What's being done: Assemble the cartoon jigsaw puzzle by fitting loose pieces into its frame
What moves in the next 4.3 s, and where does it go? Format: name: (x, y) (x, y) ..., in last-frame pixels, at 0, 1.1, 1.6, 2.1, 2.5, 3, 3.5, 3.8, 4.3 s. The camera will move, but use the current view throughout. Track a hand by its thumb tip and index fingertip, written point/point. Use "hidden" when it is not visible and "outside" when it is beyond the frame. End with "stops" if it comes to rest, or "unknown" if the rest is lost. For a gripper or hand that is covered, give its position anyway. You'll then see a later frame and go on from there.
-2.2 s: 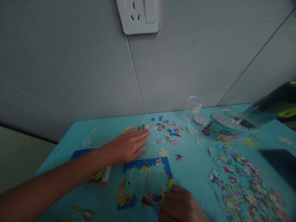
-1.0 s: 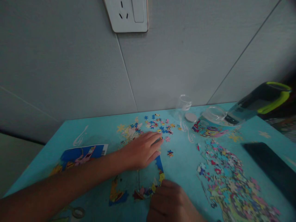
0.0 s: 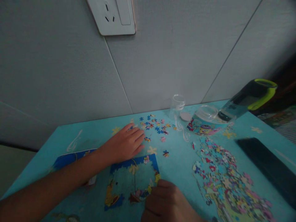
left hand: (144, 145)/(145, 138) (142, 138)/(141, 137) (140, 135)/(145, 126) (140, 134)/(145, 128) (149, 129)/(150, 121) (153, 132)/(156, 123) (151, 140)/(151, 129) (163, 148)/(162, 134) (159, 150)/(162, 134)
right hand: (143, 206)/(153, 221) (143, 208)/(154, 220) (145, 205)/(153, 221) (143, 206)/(153, 220) (143, 206)/(152, 220) (142, 205)/(152, 220) (139, 206)/(151, 217) (140, 204)/(149, 216) (140, 205)/(148, 218)

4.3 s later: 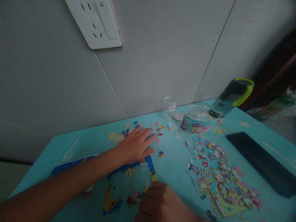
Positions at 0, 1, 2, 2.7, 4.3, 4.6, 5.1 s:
pastel cartoon picture card with white back: (196, 125) (196, 125) (196, 125) (196, 125) (213, 138) (212, 139) (193, 123)
left hand: (155, 151)/(157, 136) (157, 156)/(159, 140) (161, 160)/(162, 148) (162, 147)/(164, 135) (190, 154)/(189, 151) (195, 153)/(195, 153) (177, 138)/(182, 136)
right hand: (137, 207)/(146, 219) (137, 209)/(149, 221) (140, 202)/(148, 218) (141, 202)/(148, 218) outside/(124, 213) outside (133, 219)/outside

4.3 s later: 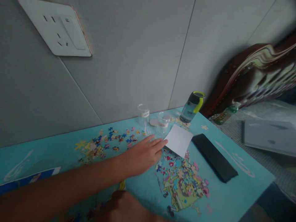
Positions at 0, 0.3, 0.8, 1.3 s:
pastel cartoon picture card with white back: (179, 140) (178, 141) (164, 128) (159, 130)
left hand: (158, 156)/(159, 154) (163, 155)/(164, 155) (149, 142)/(154, 140) (149, 139)/(152, 139)

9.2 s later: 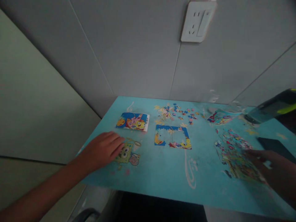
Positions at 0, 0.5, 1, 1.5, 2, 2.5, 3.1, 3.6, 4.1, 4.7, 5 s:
SpongeBob picture card: (133, 121) (136, 123) (136, 127) stops
left hand: (123, 146)/(125, 143) (142, 132)/(142, 120) (148, 145)/(151, 140) (172, 178)/(166, 177) (164, 169)/(155, 171) (167, 168)/(164, 150) (167, 168)/(160, 152) (166, 168)/(162, 151) (164, 166)/(163, 150) stops

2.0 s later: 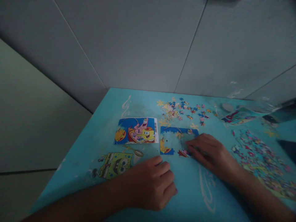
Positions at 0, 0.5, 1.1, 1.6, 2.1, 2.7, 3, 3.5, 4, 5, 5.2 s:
left hand: (175, 188)/(164, 190) (178, 184)/(172, 159) (178, 184)/(167, 160) (176, 183)/(169, 160) (174, 180)/(171, 158) (171, 179)/(171, 157) (171, 179)/(171, 157) (174, 180)/(171, 158) (174, 180)/(171, 159) (171, 177)/(171, 158) (171, 178)/(171, 158)
right hand: (191, 151)/(186, 146) (187, 160)/(181, 152) (186, 158)/(181, 152) (185, 158)/(180, 151) (184, 158)/(180, 152) (196, 143)/(192, 143) (198, 142)/(195, 142) (199, 142)/(196, 141) (198, 144)/(195, 142) (220, 131)/(208, 133) (218, 132)/(208, 135)

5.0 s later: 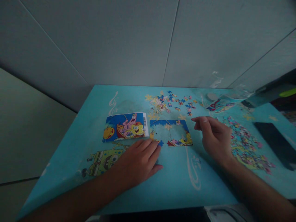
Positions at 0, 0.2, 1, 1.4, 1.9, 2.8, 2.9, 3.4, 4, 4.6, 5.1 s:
left hand: (161, 166)/(161, 148) (161, 166)/(161, 148) (161, 166)/(161, 148) (161, 165)/(160, 148) (160, 165)/(160, 148) (164, 179)/(161, 166) (166, 186)/(159, 174) (163, 192)/(153, 189) (159, 159)/(161, 145) (160, 160)/(162, 145) (158, 155)/(157, 145)
right hand: (201, 118)/(192, 122) (200, 119)/(192, 124) (199, 120)/(192, 126) (199, 120)/(192, 126) (199, 120)/(191, 125) (197, 121)/(191, 126) (197, 121)/(191, 126) (196, 122)/(190, 127) (183, 145)/(179, 140) (181, 146)/(174, 143) (194, 126)/(189, 125)

